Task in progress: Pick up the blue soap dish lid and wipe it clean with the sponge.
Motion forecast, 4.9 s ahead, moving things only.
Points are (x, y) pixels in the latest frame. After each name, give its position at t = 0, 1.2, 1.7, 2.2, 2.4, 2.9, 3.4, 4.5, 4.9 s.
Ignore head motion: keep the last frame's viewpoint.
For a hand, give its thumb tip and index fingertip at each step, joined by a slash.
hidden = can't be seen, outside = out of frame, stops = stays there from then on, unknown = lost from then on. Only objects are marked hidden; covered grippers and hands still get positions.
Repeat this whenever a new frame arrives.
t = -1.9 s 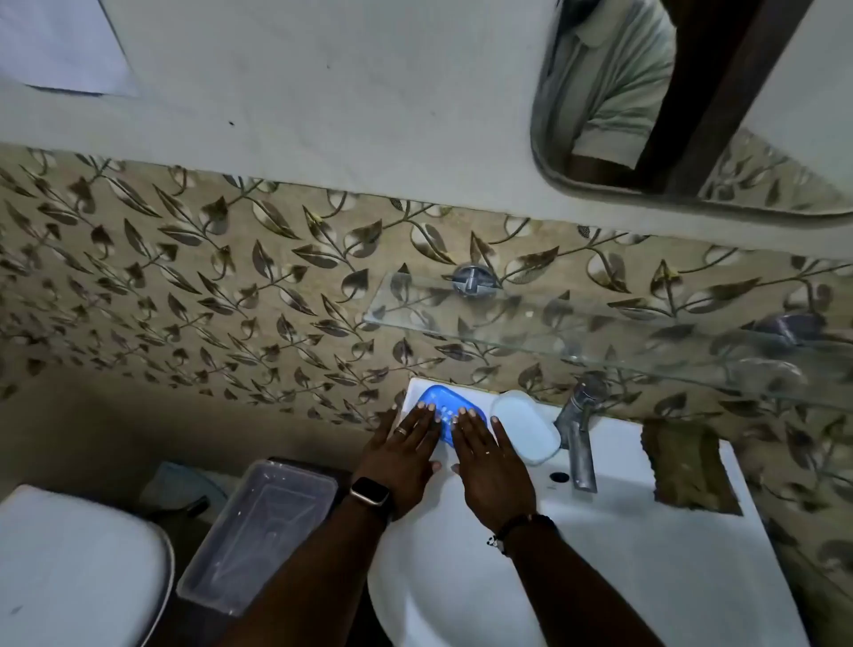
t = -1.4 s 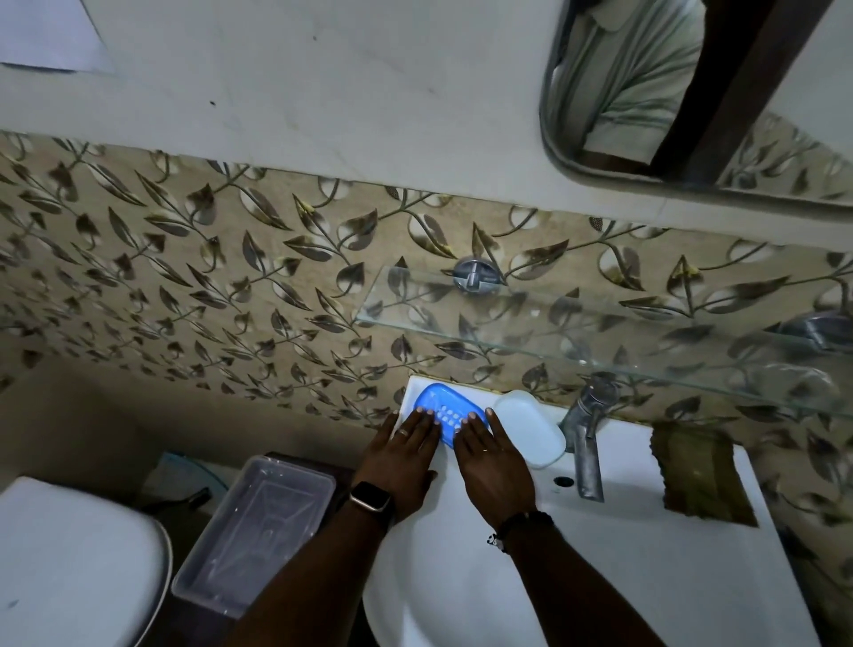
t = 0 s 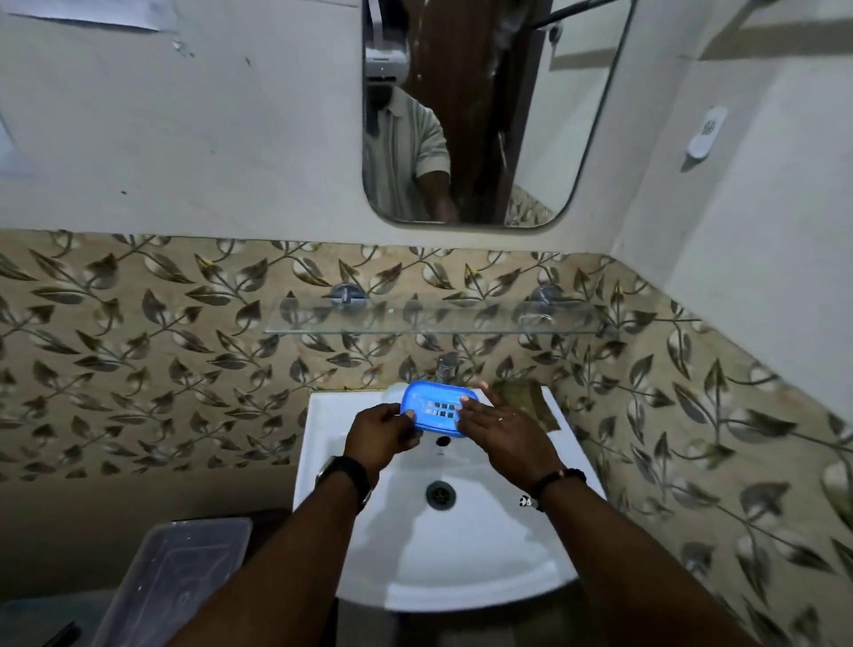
blue slotted soap dish lid: (439, 408) (443, 430) (439, 426) (455, 412) (455, 419) (427, 412) (418, 405) (419, 400) (418, 397)
olive-brown sponge pad: (522, 400) (524, 400) (519, 400) (476, 381) (460, 389) (437, 390) (437, 405) (423, 385) (417, 383)
left hand: (411, 415)/(414, 417) (419, 442)/(417, 438) (416, 438)/(414, 433) (436, 419)/(438, 415) (433, 421)/(441, 413) (416, 419)/(421, 409) (399, 410)/(402, 401) (403, 401)/(408, 392) (399, 401)/(403, 391)
right hand: (482, 419)/(464, 421) (522, 420)/(517, 406) (526, 402)/(524, 404) (485, 399)/(474, 393) (454, 416)/(436, 410) (430, 410)/(423, 409) (441, 412)/(436, 408) (425, 393)/(412, 397) (421, 400)/(411, 402)

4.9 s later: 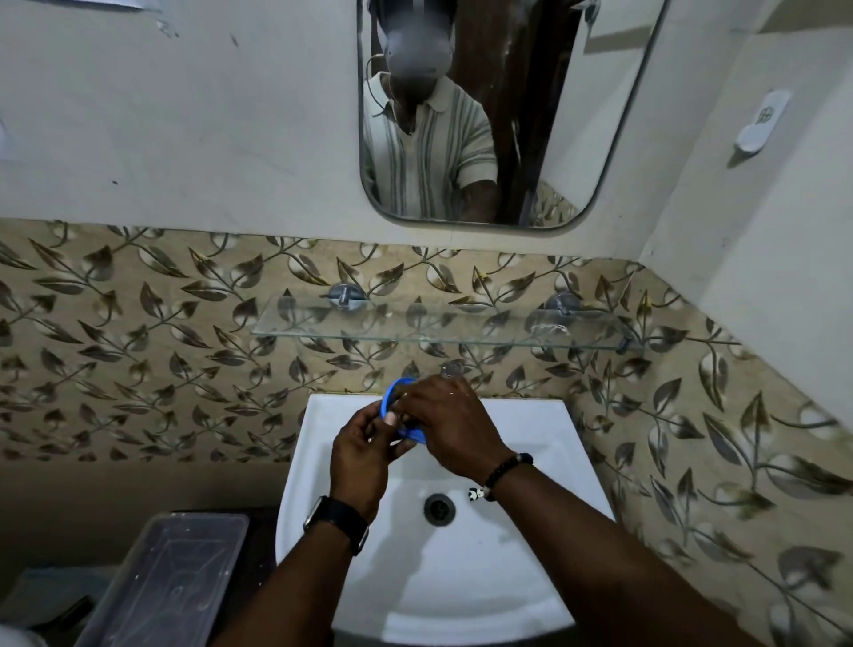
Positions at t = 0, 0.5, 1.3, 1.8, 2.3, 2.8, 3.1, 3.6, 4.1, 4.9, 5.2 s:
blue slotted soap dish lid: (411, 411) (406, 405) (419, 395) (408, 401) (420, 416) (433, 410) (453, 387) (454, 389) (443, 377) (458, 418) (451, 435)
olive-brown sponge pad: (408, 398) (418, 415) (399, 410) (436, 410) (443, 411) (463, 384) (431, 413) (432, 412) (443, 404) (479, 405) (475, 408)
left hand: (388, 414)/(394, 403) (377, 405)/(381, 399) (390, 414)/(394, 403) (399, 397)/(407, 385) (417, 409)/(418, 410) (405, 399)/(412, 403) (404, 397)/(417, 398) (403, 399)/(417, 402) (413, 401)/(417, 402) (451, 451)/(457, 440) (426, 422)/(437, 404)
right hand: (410, 417)/(399, 417) (426, 423)/(413, 425) (405, 423)/(389, 406) (442, 410)/(422, 394) (462, 415)/(437, 391) (488, 407)/(474, 366) (444, 440)/(412, 419) (445, 434)/(422, 417) (448, 431)/(436, 399) (482, 413)/(469, 396) (474, 419)/(464, 397)

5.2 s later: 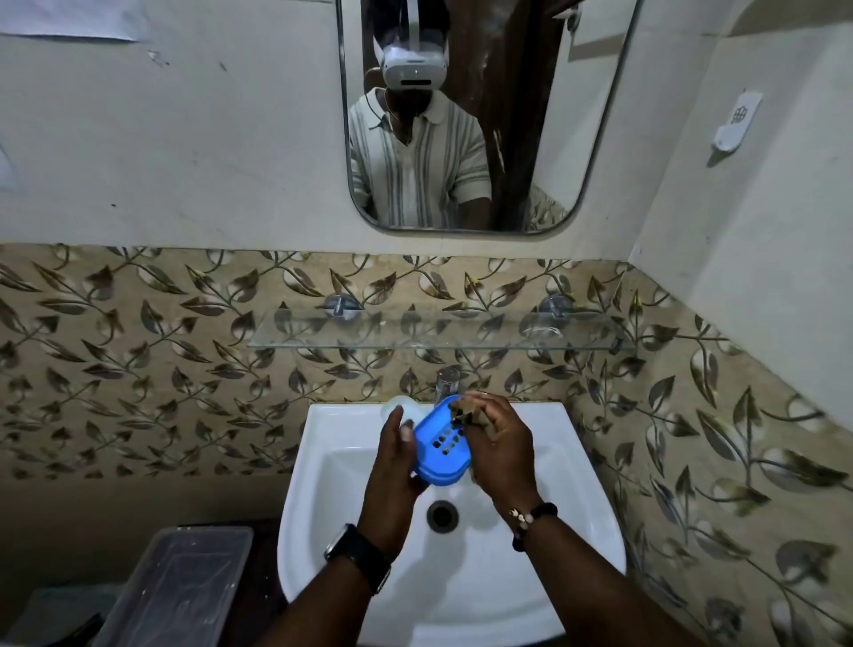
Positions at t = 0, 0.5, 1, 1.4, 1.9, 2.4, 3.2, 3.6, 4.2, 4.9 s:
blue slotted soap dish lid: (444, 440) (441, 439) (424, 415) (433, 435) (424, 440) (420, 458) (366, 452) (351, 435) (342, 424) (347, 428)
olive-brown sponge pad: (468, 412) (439, 446) (418, 461) (457, 424) (465, 477) (467, 497) (407, 488) (384, 462) (363, 454) (383, 463)
left hand: (418, 427)/(429, 409) (421, 438)/(439, 437) (407, 432)/(420, 421) (410, 430)/(423, 424) (398, 421)/(413, 426) (391, 431)/(400, 438) (332, 457)/(328, 451) (321, 444)/(317, 437) (336, 432)/(312, 426) (338, 443)/(327, 430)
right hand: (468, 424)/(456, 402) (446, 459)/(428, 442) (431, 464)/(418, 461) (471, 438)/(451, 421) (463, 436)/(457, 426) (458, 448)/(448, 467) (396, 456)/(399, 473) (378, 433)/(383, 442) (365, 425)/(371, 435) (392, 433)/(395, 445)

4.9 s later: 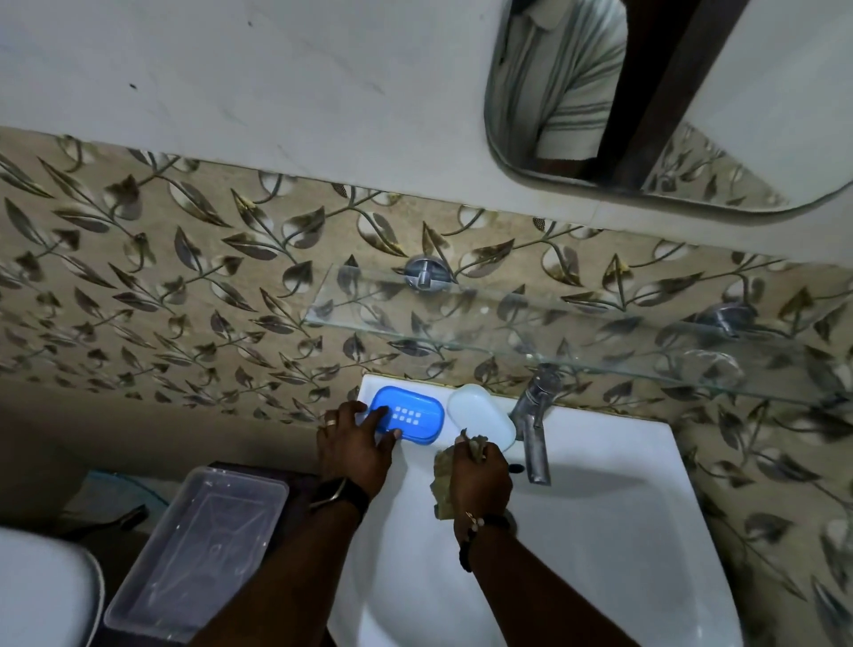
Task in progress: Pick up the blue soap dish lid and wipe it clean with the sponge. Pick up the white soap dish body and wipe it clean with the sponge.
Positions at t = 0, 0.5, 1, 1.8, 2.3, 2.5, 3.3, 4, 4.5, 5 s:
white soap dish body: (481, 416) (481, 416) (481, 416) (481, 416) (481, 416) (481, 416) (481, 416) (483, 417) (486, 440) (495, 525)
olive-brown sponge pad: (450, 476) (470, 526) (488, 529) (638, 474) (629, 437) (629, 425) (617, 443) stops
left hand: (395, 433)/(382, 413) (458, 478)/(453, 474) (478, 520)/(485, 516) (628, 477)/(634, 461) (601, 467)/(606, 433) (616, 474)/(633, 439) (561, 550)/(554, 519) (470, 432)/(473, 450) (471, 458)/(469, 459) (471, 530)/(458, 502)
right hand: (463, 437)/(464, 450) (486, 467)/(473, 491) (501, 481)/(480, 501) (669, 467)/(664, 449) (671, 446)/(661, 424) (636, 484)/(629, 452) (573, 529)/(565, 522) (496, 444)/(515, 431) (491, 472)/(504, 464) (507, 563)/(534, 527)

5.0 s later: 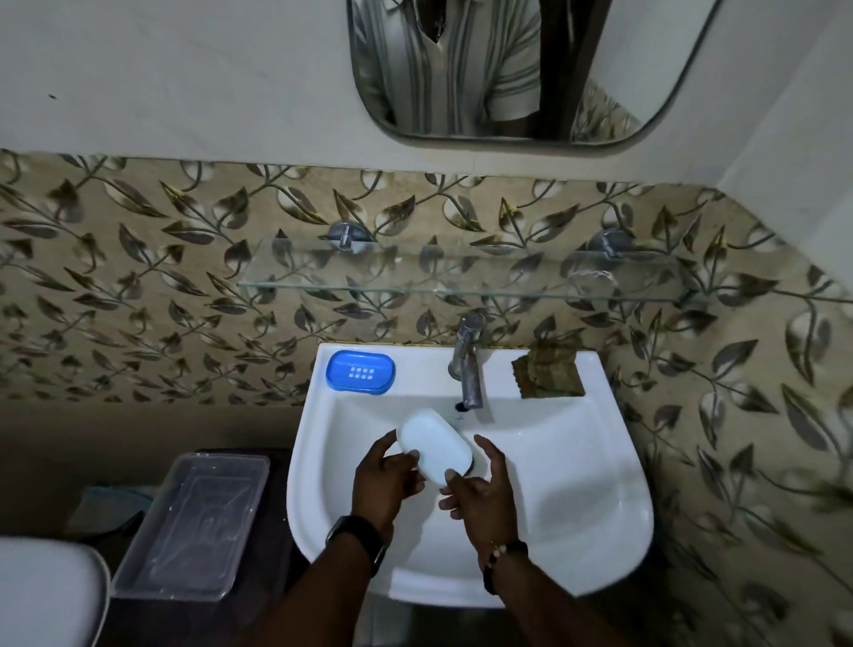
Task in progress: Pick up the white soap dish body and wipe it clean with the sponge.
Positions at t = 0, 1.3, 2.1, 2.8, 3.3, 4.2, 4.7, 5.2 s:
white soap dish body: (435, 446) (471, 423) (458, 450) (469, 439) (466, 443) (451, 428) hidden hidden
olive-brown sponge pad: (548, 372) (548, 372) (548, 372) (540, 374) (541, 365) (440, 394) (428, 384) (432, 389)
left hand: (416, 454)/(405, 434) (466, 382)/(429, 393) (421, 416)/(423, 427) (429, 434)/(435, 436) (430, 441)/(437, 445) (442, 421)/(454, 417) (404, 412)/(416, 407) (406, 406)/(419, 405)
right hand: (447, 474)/(469, 443) (506, 421)/(485, 452) (488, 499)/(500, 486) (550, 368)/(547, 354) (536, 370)/(534, 376) (462, 414)/(462, 406) (427, 420)/(431, 409) (425, 437)/(415, 420)

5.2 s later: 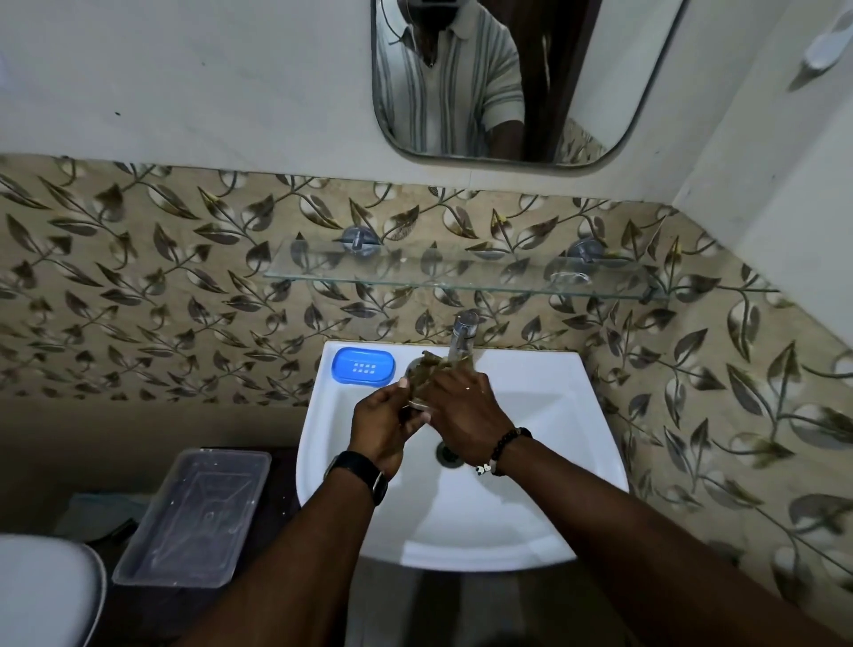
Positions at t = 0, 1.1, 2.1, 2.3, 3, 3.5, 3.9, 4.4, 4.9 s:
white soap dish body: hidden (426, 387) (438, 388) (446, 370) (464, 335) (460, 357) (467, 358) (462, 375) (456, 382)
olive-brown sponge pad: (431, 375) (436, 384) (461, 346) (477, 350) (473, 374) (504, 345) (479, 397) (484, 412) (487, 370)
left hand: (409, 384)/(421, 383) (412, 364)/(420, 353) (433, 372)/(435, 380) (422, 358)/(423, 372) (432, 345)/(437, 362) (432, 340)/(451, 347) (465, 379)/(466, 380) (450, 373)/(440, 344) (429, 367)/(443, 377)
right hand: (426, 410)/(417, 397) (434, 400)/(428, 393) (453, 372)/(439, 361) (490, 361)/(471, 343) (486, 338)/(478, 335) (474, 342)/(472, 332) (476, 376)/(466, 374) (491, 377)/(495, 391) (497, 389)/(484, 364)

